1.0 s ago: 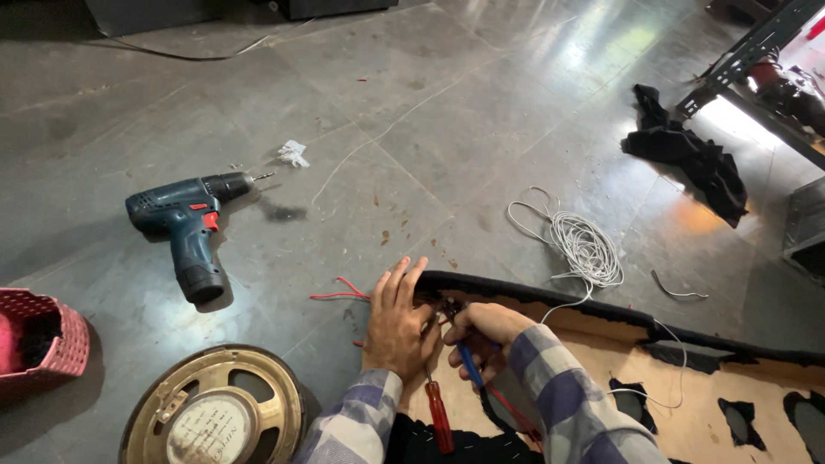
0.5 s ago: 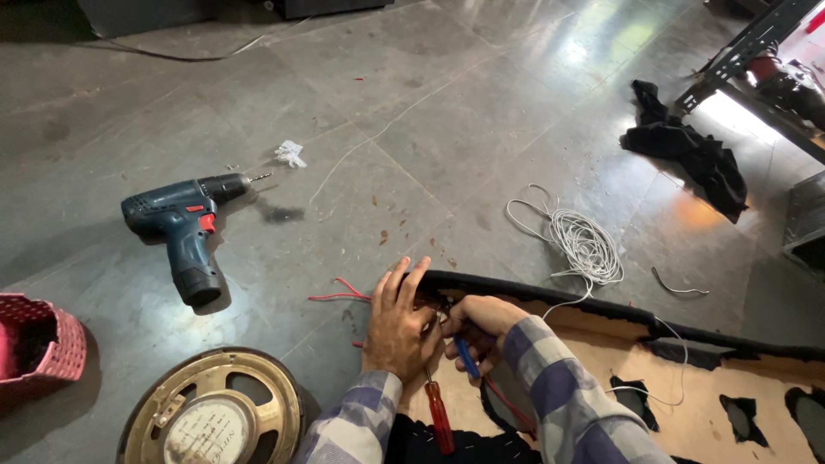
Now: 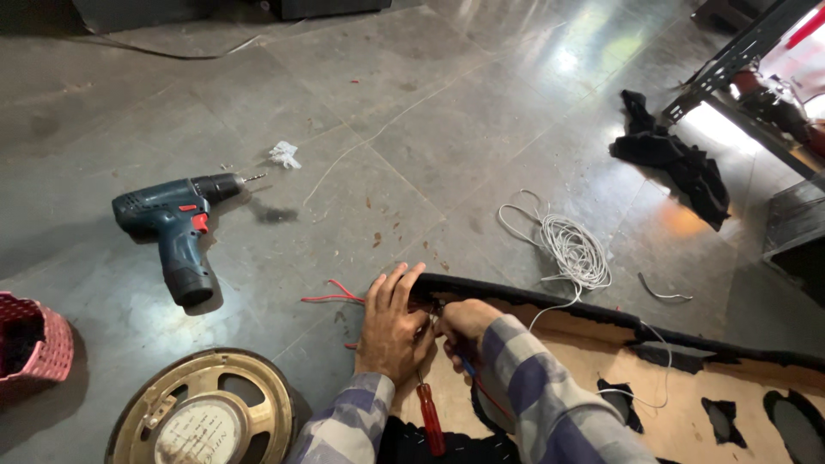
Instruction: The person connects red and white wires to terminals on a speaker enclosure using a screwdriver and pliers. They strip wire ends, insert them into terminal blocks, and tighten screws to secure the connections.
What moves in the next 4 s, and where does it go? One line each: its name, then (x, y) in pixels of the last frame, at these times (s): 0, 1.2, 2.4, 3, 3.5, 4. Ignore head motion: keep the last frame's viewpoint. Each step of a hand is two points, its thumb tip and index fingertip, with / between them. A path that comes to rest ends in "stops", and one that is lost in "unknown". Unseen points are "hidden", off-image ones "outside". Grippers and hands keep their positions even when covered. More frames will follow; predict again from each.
blue-handled pliers: (459, 353) (469, 358) hidden hidden outside outside
left hand: (432, 327)/(424, 321) (430, 330)/(420, 318) (312, 274)/(312, 269) (339, 247)/(330, 234) (452, 321)/(435, 316) (448, 315)/(434, 311)
right hand: (443, 332)/(441, 336) (461, 358)/(453, 362) (641, 457)/(682, 453) (610, 456)/(626, 446) outside/(584, 438) outside/(575, 439)

